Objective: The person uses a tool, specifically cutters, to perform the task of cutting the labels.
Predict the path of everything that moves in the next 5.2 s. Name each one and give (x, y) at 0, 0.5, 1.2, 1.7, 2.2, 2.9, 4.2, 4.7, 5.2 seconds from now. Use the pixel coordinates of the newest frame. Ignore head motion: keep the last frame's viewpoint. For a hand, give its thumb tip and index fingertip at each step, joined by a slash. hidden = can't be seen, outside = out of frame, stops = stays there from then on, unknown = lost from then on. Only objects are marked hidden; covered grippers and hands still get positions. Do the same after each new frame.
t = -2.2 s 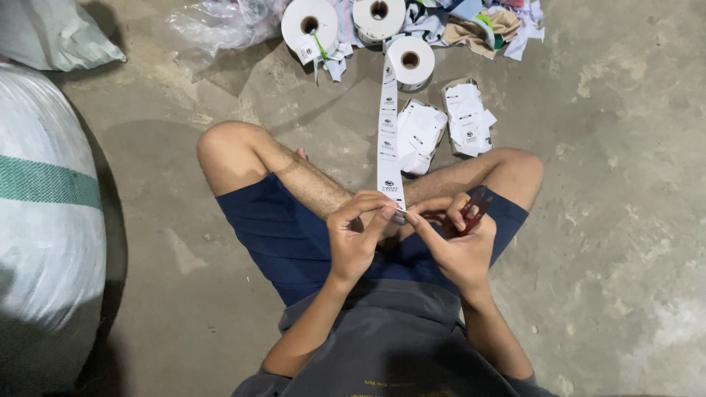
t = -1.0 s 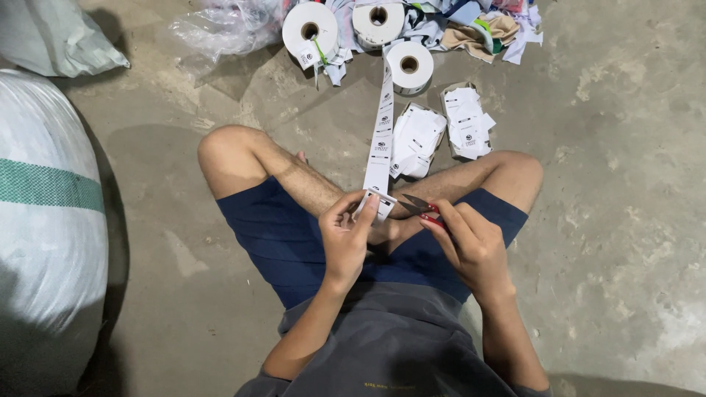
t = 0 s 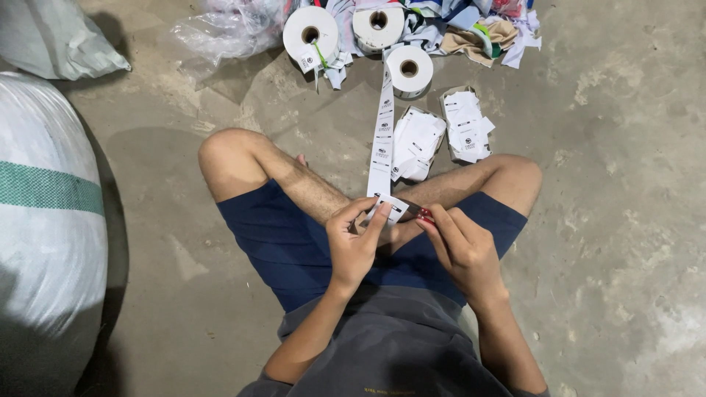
red thread snips: (421, 213) (420, 213) (440, 205) (454, 197) (468, 125) (428, 132) (463, 195) (431, 236) (464, 212)
white label roll with unwound strip: (383, 149) (385, 149) (387, 151) (376, 139) (362, 138) (365, 142) (396, 139) (373, 161) (372, 167)
wide tray of cut labels: (418, 143) (418, 143) (418, 143) (418, 143) (418, 143) (401, 143) (384, 161) stops
narrow tray of cut labels: (466, 125) (466, 125) (466, 125) (466, 125) (453, 122) (433, 138) stops
cut white label: hidden hidden (405, 215) (407, 201) (462, 111) (463, 116) hidden hidden hidden
left hand: (391, 205)/(387, 200) (391, 205)/(390, 201) (402, 212)/(399, 207) (374, 192)/(371, 188) (346, 186)/(354, 184) (355, 191)/(370, 199) (384, 207)/(371, 180) (380, 214)/(386, 208) (393, 213)/(390, 191)
right hand: (420, 221)/(424, 204) (418, 223)/(423, 203) (431, 212)/(440, 196) (432, 187)/(431, 196) (468, 126)/(468, 120) (419, 154)/(434, 143) (408, 198)/(449, 222) (389, 259)/(429, 260) (405, 216)/(451, 237)

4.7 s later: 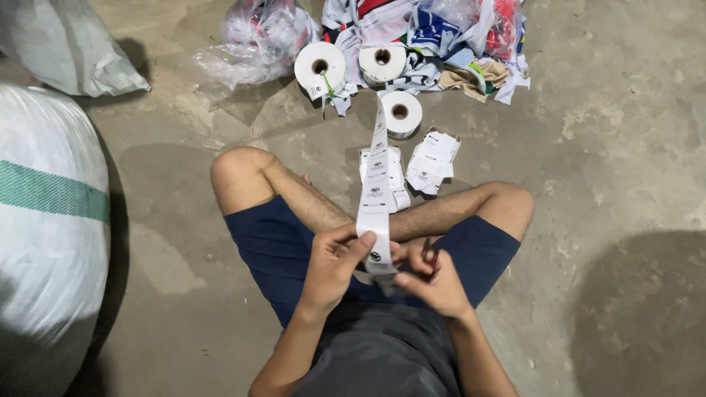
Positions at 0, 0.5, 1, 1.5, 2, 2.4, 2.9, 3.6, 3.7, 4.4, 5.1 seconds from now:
red thread snips: (430, 256) (462, 233) (468, 233) (462, 241) (469, 238) (471, 237) (458, 234) (426, 238) stops
left hand: (383, 231)/(388, 227) (395, 231)/(392, 211) (400, 234)/(398, 222) (399, 235)/(381, 208) (401, 231)/(398, 219) (402, 228)/(402, 221) (393, 222)/(395, 218) (383, 215)/(383, 212) (382, 215)/(384, 212) (383, 217)/(384, 213) (392, 223)/(391, 219)
right hand: (389, 277)/(428, 279) (406, 235)/(449, 257) (414, 229)/(454, 255) (404, 237)/(449, 265) (409, 236)/(450, 261) (413, 232)/(452, 259) (420, 218)/(447, 248) (420, 244)/(425, 226) stops

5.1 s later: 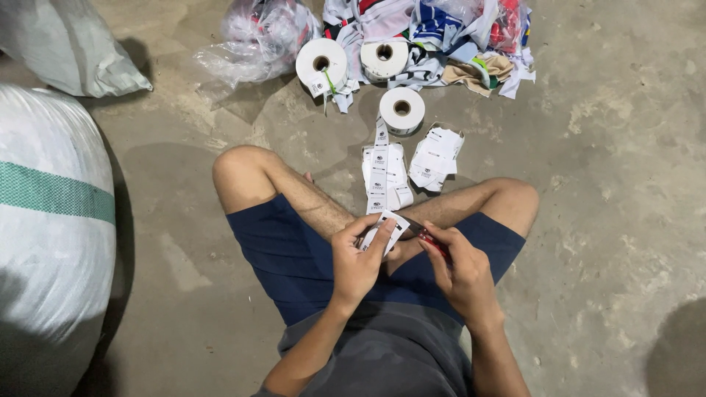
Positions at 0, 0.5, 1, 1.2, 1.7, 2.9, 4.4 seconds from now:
red thread snips: (427, 236) (427, 236) (426, 239) (426, 239) (427, 239) (427, 241) (460, 139)
white label roll with unwound strip: (378, 176) (379, 176) (380, 178) (380, 178) (380, 177) (380, 177) (341, 163)
cut white label: hidden hidden hidden hidden hidden (398, 246) (437, 138)
left hand: (394, 222)/(393, 218) (399, 226)/(400, 224) (403, 229)/(406, 229) (402, 229)/(406, 229) (401, 230)/(402, 230) (407, 237)/(410, 232) (347, 221)/(347, 220)
right hand: (422, 241)/(426, 227) (425, 246)/(431, 226) (422, 247)/(428, 227) (421, 248)/(429, 228) (422, 248)/(430, 227) (423, 251)/(433, 227) (455, 137)/(458, 137)

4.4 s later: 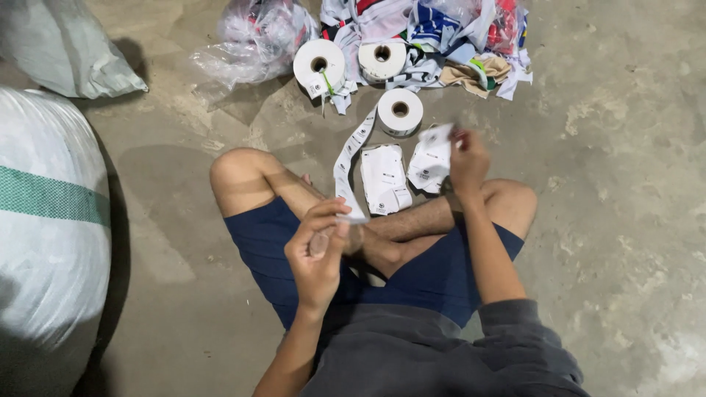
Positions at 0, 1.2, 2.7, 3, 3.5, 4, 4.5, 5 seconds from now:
red thread snips: (459, 138) (464, 229) (511, 273) (495, 255) (494, 256) (495, 252) stops
white label roll with unwound strip: (343, 163) (400, 180) (412, 203) (404, 198) (398, 191) stops
cut white label: (437, 137) (444, 152) hidden hidden hidden hidden hidden hidden
left hand: (350, 221)/(350, 220) (373, 233)/(393, 206) (426, 294)/(433, 265) (430, 277)/(431, 246) (413, 241)/(408, 234) (420, 245)/(419, 240) (418, 242)/(420, 239) (413, 239)/(417, 239)
right hand: (455, 136)/(458, 136) (396, 238)/(444, 257) (431, 271)/(478, 293) (433, 254)/(475, 277) (422, 253)/(470, 274) (432, 244)/(472, 268) stops

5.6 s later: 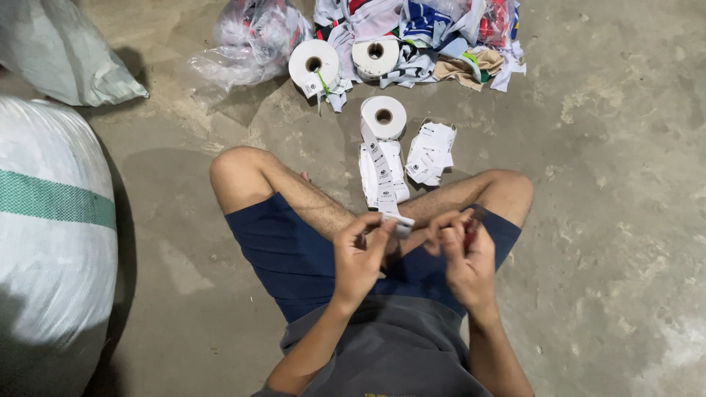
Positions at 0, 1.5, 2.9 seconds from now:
red thread snips: (471, 226) (424, 230) (425, 237)
right hand: (445, 225)/(453, 243) (424, 237)/(428, 218) (423, 241)/(428, 222)

